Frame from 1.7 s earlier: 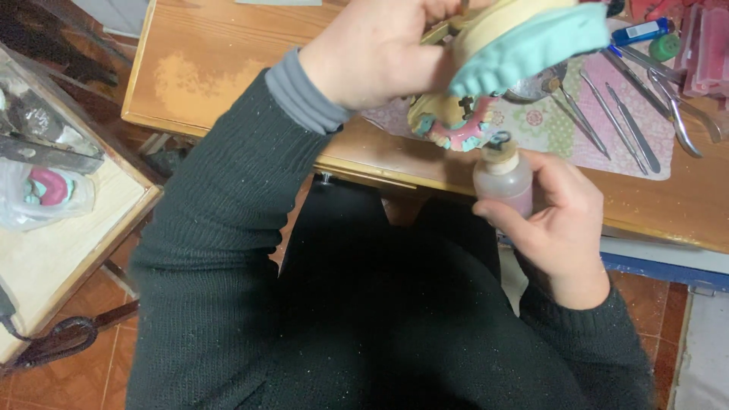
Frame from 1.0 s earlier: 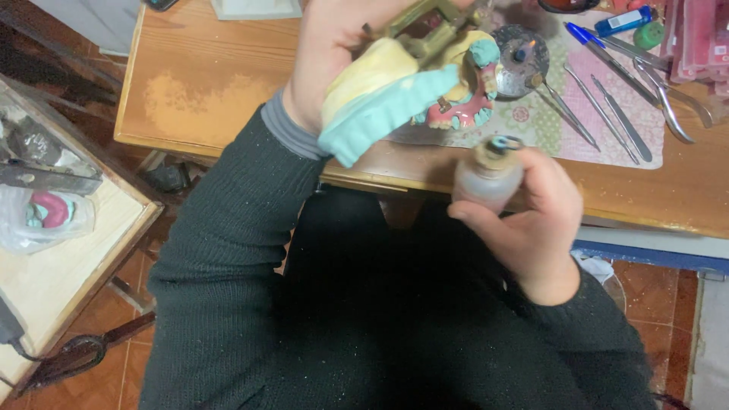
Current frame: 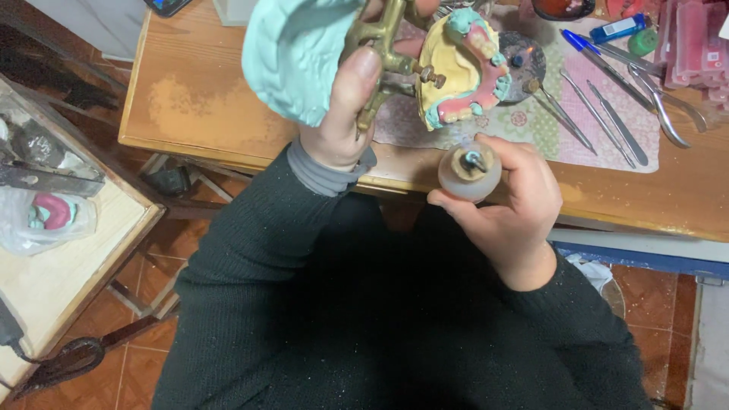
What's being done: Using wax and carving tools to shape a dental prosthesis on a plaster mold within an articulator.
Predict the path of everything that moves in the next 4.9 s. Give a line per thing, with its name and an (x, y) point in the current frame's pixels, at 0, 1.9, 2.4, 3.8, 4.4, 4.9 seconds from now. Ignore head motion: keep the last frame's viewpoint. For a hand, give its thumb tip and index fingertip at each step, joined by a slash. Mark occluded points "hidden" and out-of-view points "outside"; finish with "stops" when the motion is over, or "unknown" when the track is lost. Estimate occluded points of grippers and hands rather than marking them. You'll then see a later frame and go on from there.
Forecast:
brass articulator with teal and yellow dental casts: (385, 63) (15, 148) outside (273, 170) (291, 163) (299, 152)
left hand: (365, 61)/(391, 6) outside/(8, 87) outside (259, 142)/(255, 114) (259, 142)/(296, 98) (321, 191)/(287, 94)
right hand: (432, 187)/(483, 142) (630, 197)/(628, 186) (236, 139)/(269, 51) (297, 216)/(298, 148) (297, 199)/(312, 137) (284, 208)/(326, 127)

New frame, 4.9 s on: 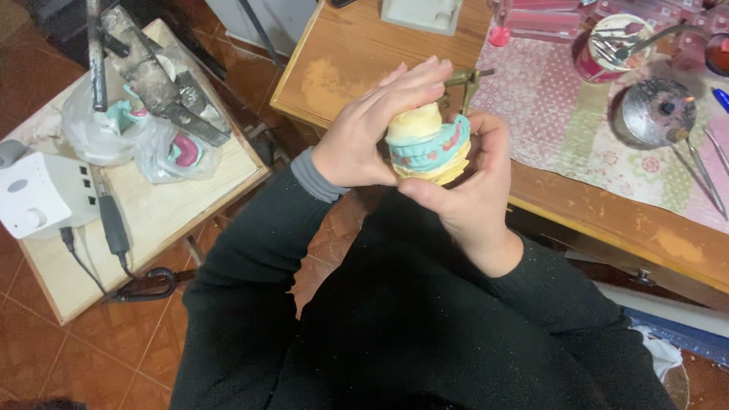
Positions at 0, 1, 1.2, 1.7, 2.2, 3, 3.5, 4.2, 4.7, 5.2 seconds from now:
brass articulator with teal and yellow dental casts: (428, 142) (436, 145) (436, 143) (447, 142) (373, 107) (596, 197) (587, 190) (595, 196) stops
thin double-ended metal wax carver: (718, 150) (718, 150) (718, 150) (718, 150) (718, 150) (718, 150) outside outside outside outside
left hand: (429, 183)/(440, 90) (442, 183)/(431, 102) (434, 172)/(438, 90) (436, 169)/(432, 88) (382, 139)/(357, 71) (566, 231)/(626, 153) (559, 216)/(627, 152) (561, 208)/(639, 163) stops
right hand: (406, 186)/(455, 127) (426, 196)/(462, 119) (459, 177)/(450, 109) (496, 166)/(437, 105) (368, 212)/(385, 147) outside outside (610, 231)/(629, 236) (602, 226)/(621, 237) (598, 230)/(620, 239)

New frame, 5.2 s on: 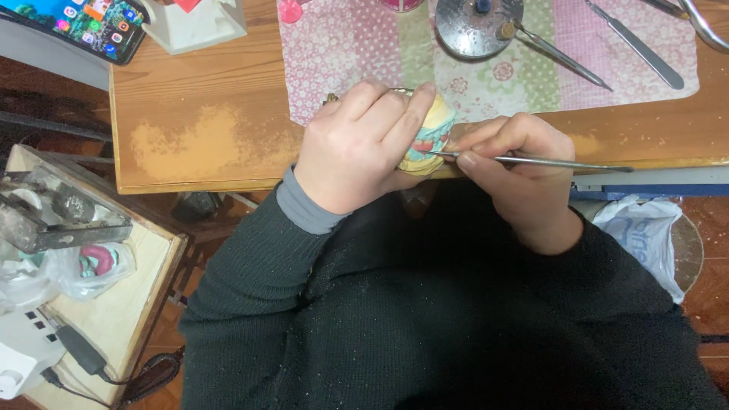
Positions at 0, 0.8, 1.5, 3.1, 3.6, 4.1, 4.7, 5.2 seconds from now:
thin double-ended metal wax carver: (530, 162) (533, 155) (537, 142) (622, 97) hidden hidden (592, 36) (592, 36)
left hand: (410, 158)/(434, 82) (411, 165)/(435, 85) (412, 166)/(432, 85) (409, 164)/(427, 87) (410, 167)/(427, 88) (403, 174)/(422, 87) (407, 164)/(422, 84) (410, 166)/(414, 90)
right hand: (460, 157)/(484, 157) (464, 155)/(488, 157) (470, 148)/(495, 150) (530, 96)/(557, 96) unknown

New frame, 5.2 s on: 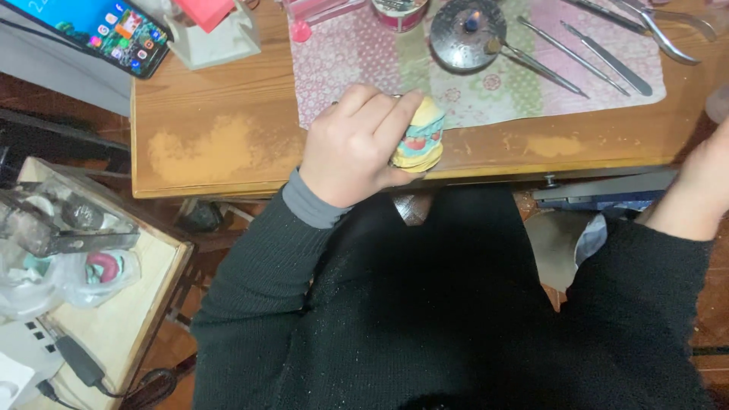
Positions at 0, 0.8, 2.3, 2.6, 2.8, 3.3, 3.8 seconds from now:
brass articulator with teal and yellow dental casts: (419, 134) (409, 148) (351, 150) (286, 165) (200, 192) (82, 325) (126, 322)
plastic alcohol torch bottle: (719, 102) (468, 185) hidden hidden hidden hidden hidden
left hand: (411, 165)/(419, 94) (407, 192)/(411, 103) (360, 191)/(329, 102) (314, 216)/(249, 133) (255, 235)/(150, 175) (147, 331)/(20, 341) (178, 336)/(80, 321)
right hand: (727, 103)/(713, 91) (448, 212)/(469, 149) unknown

